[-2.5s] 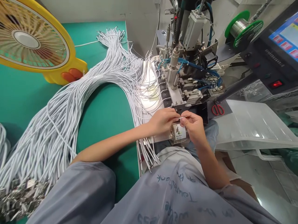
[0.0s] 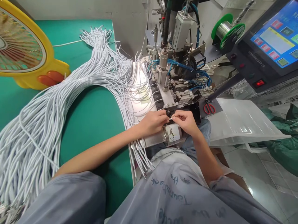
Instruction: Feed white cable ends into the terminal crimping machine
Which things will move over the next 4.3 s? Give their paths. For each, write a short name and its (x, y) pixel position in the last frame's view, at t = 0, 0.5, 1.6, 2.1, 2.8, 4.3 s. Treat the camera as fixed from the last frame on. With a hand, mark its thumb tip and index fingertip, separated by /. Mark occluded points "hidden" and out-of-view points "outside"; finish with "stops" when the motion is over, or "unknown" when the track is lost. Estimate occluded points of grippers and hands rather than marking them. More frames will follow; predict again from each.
white cable: (170, 119) (169, 117) (171, 118) (171, 117) (167, 119) (160, 110)
left hand: (166, 120)/(168, 123) (163, 119)/(164, 122) (167, 120)/(169, 119) (166, 121)/(169, 118) (159, 124)/(159, 125) (177, 130)/(181, 130)
right hand: (171, 118)/(171, 123) (177, 115)/(174, 117) (173, 115)/(173, 118) (173, 116)/(174, 119) (172, 114)/(175, 119) (162, 141)/(165, 148)

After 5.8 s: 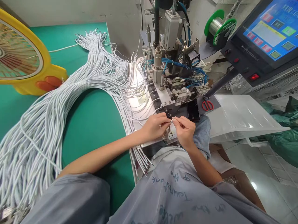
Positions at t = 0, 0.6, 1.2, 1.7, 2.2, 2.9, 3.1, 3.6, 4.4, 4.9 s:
white cable: (171, 121) (171, 121) (169, 120) (170, 120) (170, 116) (170, 115) (170, 115) (170, 115) (163, 115) (159, 110)
left hand: (170, 122)/(170, 125) (171, 124)/(170, 127) (169, 122)/(168, 127) (171, 122)/(170, 125) (165, 120)/(169, 121) (164, 118)/(170, 117) (165, 118)/(170, 116) (165, 118)/(169, 115) (156, 119)/(157, 121) (157, 114)/(157, 116)
right hand: (173, 120)/(169, 122) (174, 118)/(170, 123) (173, 118)/(172, 116) (176, 115)/(175, 118) (174, 115)/(173, 117) (172, 115)/(172, 116) (172, 115)/(172, 116) (171, 114)/(172, 115) (182, 113)/(181, 118) (146, 154)/(148, 160)

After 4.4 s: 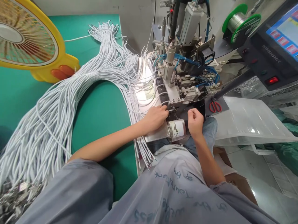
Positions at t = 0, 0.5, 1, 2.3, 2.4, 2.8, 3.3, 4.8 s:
white cable: (169, 111) (167, 105) (163, 95) stops
white cable: hidden (149, 148) (180, 120) (175, 113) stops
left hand: (162, 115)/(163, 117) (163, 110)/(162, 112) (179, 121)/(181, 119) (175, 115)/(177, 117) (176, 115)/(177, 117) (169, 115)/(173, 117) (173, 113)/(174, 117) (166, 116)/(174, 113)
right hand: (188, 111)/(187, 116) (149, 148)/(150, 154) (181, 120)/(181, 122) (178, 112)/(174, 114) (177, 112)/(175, 113) (178, 114)/(177, 117) (176, 110)/(177, 103) (178, 112)/(177, 114)

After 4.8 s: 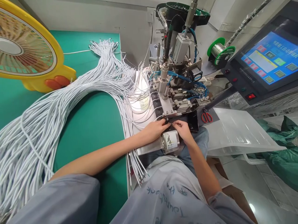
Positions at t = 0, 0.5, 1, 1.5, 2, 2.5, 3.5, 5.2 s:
white cable: (170, 124) (171, 123) (170, 124) (170, 123) (170, 123) (166, 125) (166, 126) (158, 108)
left hand: (162, 128)/(169, 124) (164, 128)/(169, 124) (165, 128)/(169, 124) (165, 127)/(169, 124) (165, 127)/(168, 124) (158, 130)/(158, 131) (160, 131)/(158, 132) (182, 168)/(177, 163)
right hand: (173, 124)/(172, 125) (172, 123)/(172, 125) (171, 123)/(173, 125) (172, 123)/(172, 123) (170, 120)/(172, 124) (170, 121)/(174, 126) (181, 118)/(181, 124) (133, 134)/(130, 130)

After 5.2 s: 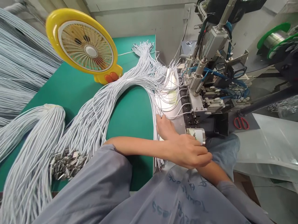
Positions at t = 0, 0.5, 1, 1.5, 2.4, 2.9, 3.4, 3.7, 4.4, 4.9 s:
white cable: hidden (169, 123) (196, 134) (201, 118) (198, 117) stops
left hand: (208, 161)/(202, 156) (207, 164)/(203, 157) (203, 135)/(201, 132) (197, 119)/(200, 121) (196, 118)/(196, 121) (196, 118)/(196, 120) (197, 119)/(196, 121) (194, 117)/(195, 121) (196, 120)/(197, 122) (193, 119)/(194, 122)
right hand: (160, 122)/(157, 119) (167, 125)/(164, 122) unknown

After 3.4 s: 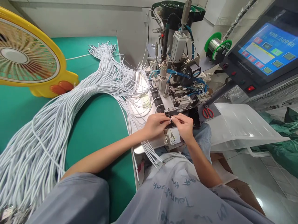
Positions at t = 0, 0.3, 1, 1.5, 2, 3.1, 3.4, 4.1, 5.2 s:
white cable: (170, 119) (171, 120) (171, 120) (171, 120) (171, 119) (173, 119) (172, 120) (163, 115) (159, 106)
white cable: hidden hidden hidden hidden hidden hidden hidden (157, 152) (172, 121)
left hand: (171, 121)/(171, 123) (168, 120)/(170, 123) (170, 122)/(172, 124) (169, 121)/(170, 124) (168, 121)/(167, 123) (168, 123)/(170, 122) (167, 124)/(169, 123) (157, 120)/(159, 119) (164, 123)/(167, 124)
right hand: (172, 118)/(169, 120) (173, 119)/(171, 122) (173, 118)/(169, 120) (173, 118)/(172, 123) (175, 120)/(174, 121) (174, 119)/(175, 121) (173, 118)/(175, 122) (159, 150)/(158, 147) (174, 121)/(173, 119)

